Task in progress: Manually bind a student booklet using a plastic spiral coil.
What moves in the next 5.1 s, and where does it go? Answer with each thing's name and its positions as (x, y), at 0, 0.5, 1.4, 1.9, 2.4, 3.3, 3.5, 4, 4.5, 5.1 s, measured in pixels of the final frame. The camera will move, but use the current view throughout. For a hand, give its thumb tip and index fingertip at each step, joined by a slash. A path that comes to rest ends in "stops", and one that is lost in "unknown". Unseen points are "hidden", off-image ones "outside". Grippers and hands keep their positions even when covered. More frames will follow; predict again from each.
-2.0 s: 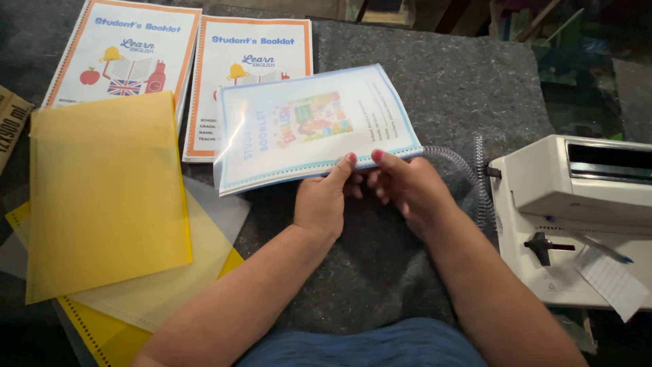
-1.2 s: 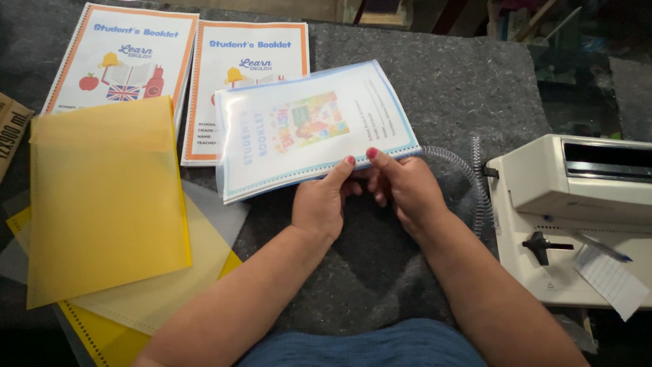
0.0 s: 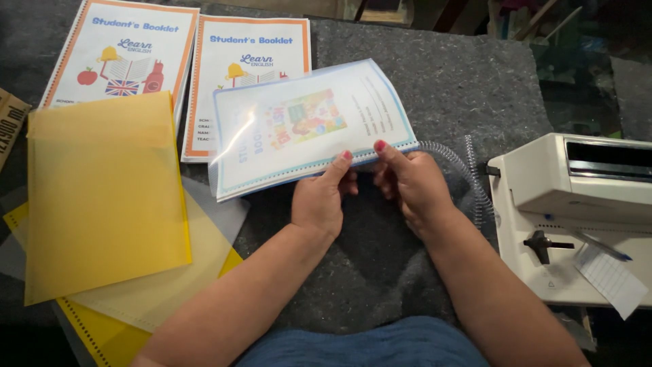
blue-bordered student booklet with clear cover: (312, 125) (312, 126) (317, 130) (318, 128) (317, 127) (314, 127) (316, 127) (326, 128) stops
clear plastic spiral coil: (442, 151) (442, 152) (447, 152) (448, 156) (448, 155) (454, 139) (454, 144) (458, 141) (461, 137) (464, 136)
left hand: (349, 154)/(347, 164) (345, 150)/(346, 166) (357, 160)/(352, 169) (351, 160)/(352, 171) (358, 159)/(357, 173) (352, 151)/(364, 173) (350, 151)/(365, 174) (332, 153)/(346, 167) (341, 156)/(351, 170) (354, 157)/(363, 164)
right hand: (378, 143)/(379, 171) (377, 142)/(376, 165) (370, 151)/(377, 174) (370, 156)/(377, 178) (373, 151)/(377, 175) (406, 131)/(406, 166) (395, 141)/(391, 165) (394, 139)/(394, 167) (373, 165)/(375, 164) (372, 157)/(383, 173)

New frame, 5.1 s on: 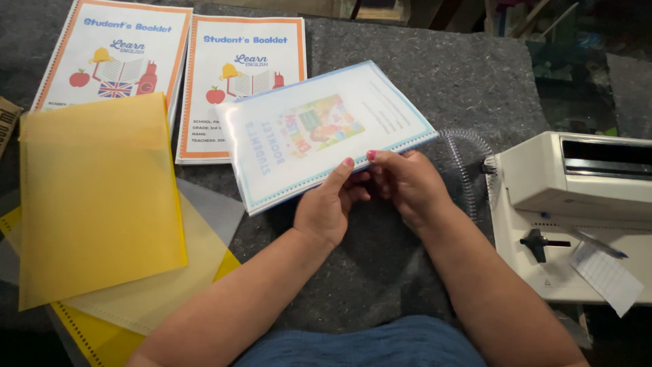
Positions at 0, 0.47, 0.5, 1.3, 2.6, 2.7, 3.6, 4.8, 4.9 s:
clear plastic spiral coil: (459, 134) (453, 139) (453, 139) (454, 137) (450, 139) (448, 140) (447, 138) (446, 132) (446, 131)
right hand: (368, 156)/(379, 171) (373, 152)/(377, 168) (371, 155)/(376, 166) (371, 147)/(373, 173) (383, 140)/(394, 164) (381, 138)/(387, 165) (363, 156)/(370, 161) stops

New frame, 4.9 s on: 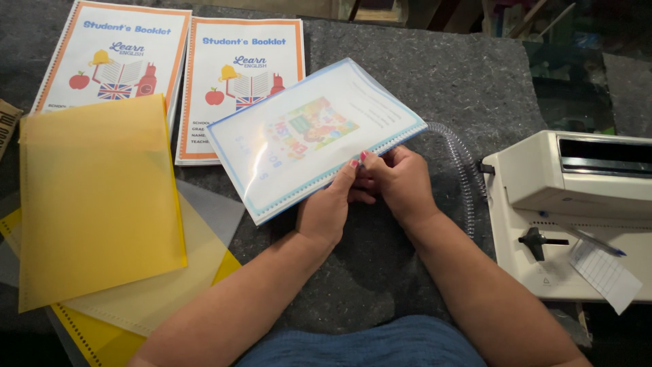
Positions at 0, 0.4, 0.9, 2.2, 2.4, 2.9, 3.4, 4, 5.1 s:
blue-bordered student booklet with clear cover: (316, 135) (317, 133) (316, 134) (316, 132) (316, 132) (328, 130) stops
left hand: (354, 160)/(369, 170) (355, 163)/(366, 173) (351, 165)/(361, 182) (346, 161)/(360, 182) (347, 161)/(363, 179) (344, 156)/(354, 171) (343, 154)/(348, 161) stops
right hand: (364, 153)/(371, 163) (368, 143)/(368, 170) (358, 151)/(368, 180) (374, 138)/(383, 168) (364, 154)/(373, 176) (361, 153)/(373, 166) (372, 154)/(380, 169) (366, 162)/(369, 169) (385, 146)/(377, 158)

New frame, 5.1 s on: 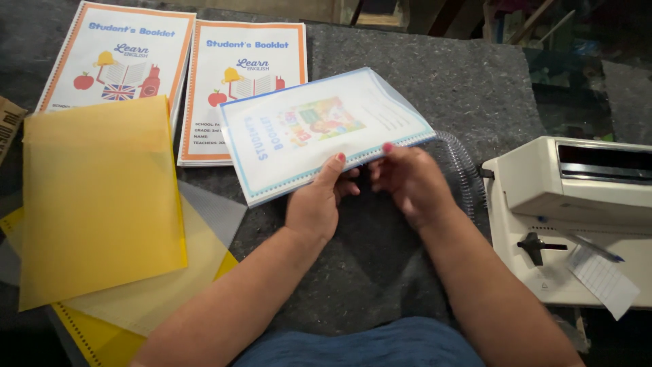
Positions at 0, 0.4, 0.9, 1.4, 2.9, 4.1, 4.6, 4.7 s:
blue-bordered student booklet with clear cover: (324, 131) (321, 132) (287, 147) (272, 155) (300, 153) stops
clear plastic spiral coil: (449, 139) (449, 135) (421, 126) (397, 145) (413, 162) stops
left hand: (341, 152)/(348, 160) (337, 152)/(344, 158) (303, 169)/(313, 180) (285, 183)/(290, 187) (315, 190)/(322, 191) (314, 189)/(321, 195) (319, 194)/(320, 198) (319, 193)/(321, 198)
right hand: (385, 147)/(378, 159) (401, 127)/(407, 140) (399, 130)/(396, 133) (383, 139)/(375, 157) (332, 190)/(336, 194) (335, 183)/(344, 204) (326, 197)/(332, 195) (327, 197)/(333, 192)

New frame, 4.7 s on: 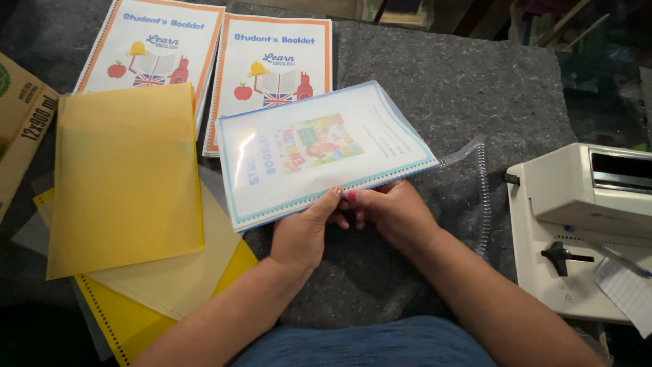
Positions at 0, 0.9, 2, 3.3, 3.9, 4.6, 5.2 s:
left hand: (339, 192)/(341, 196) (336, 187)/(337, 195) (333, 182)/(338, 199) (327, 180)/(334, 196) (335, 180)/(341, 192) stops
right hand: (347, 196)/(353, 191) (355, 181)/(364, 197) (353, 190)/(358, 194) (388, 157)/(385, 184) (364, 172)/(373, 195) (364, 172)/(372, 199) (361, 169)/(362, 197)

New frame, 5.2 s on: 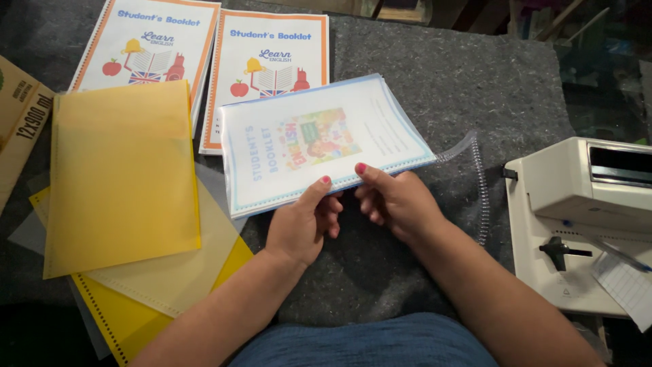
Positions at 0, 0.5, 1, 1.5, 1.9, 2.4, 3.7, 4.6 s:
left hand: (330, 179)/(335, 200) (329, 176)/(338, 195) (329, 179)/(333, 199) (330, 181)/(335, 200) (315, 173)/(337, 195) (324, 176)/(340, 196) (334, 180)/(344, 203) (333, 176)/(349, 199)
right hand: (359, 167)/(361, 195) (356, 177)/(362, 196) (349, 180)/(355, 193) (350, 179)/(355, 196) (361, 167)/(362, 196) (363, 172)/(366, 196) (358, 174)/(359, 198) (368, 167)/(370, 196)

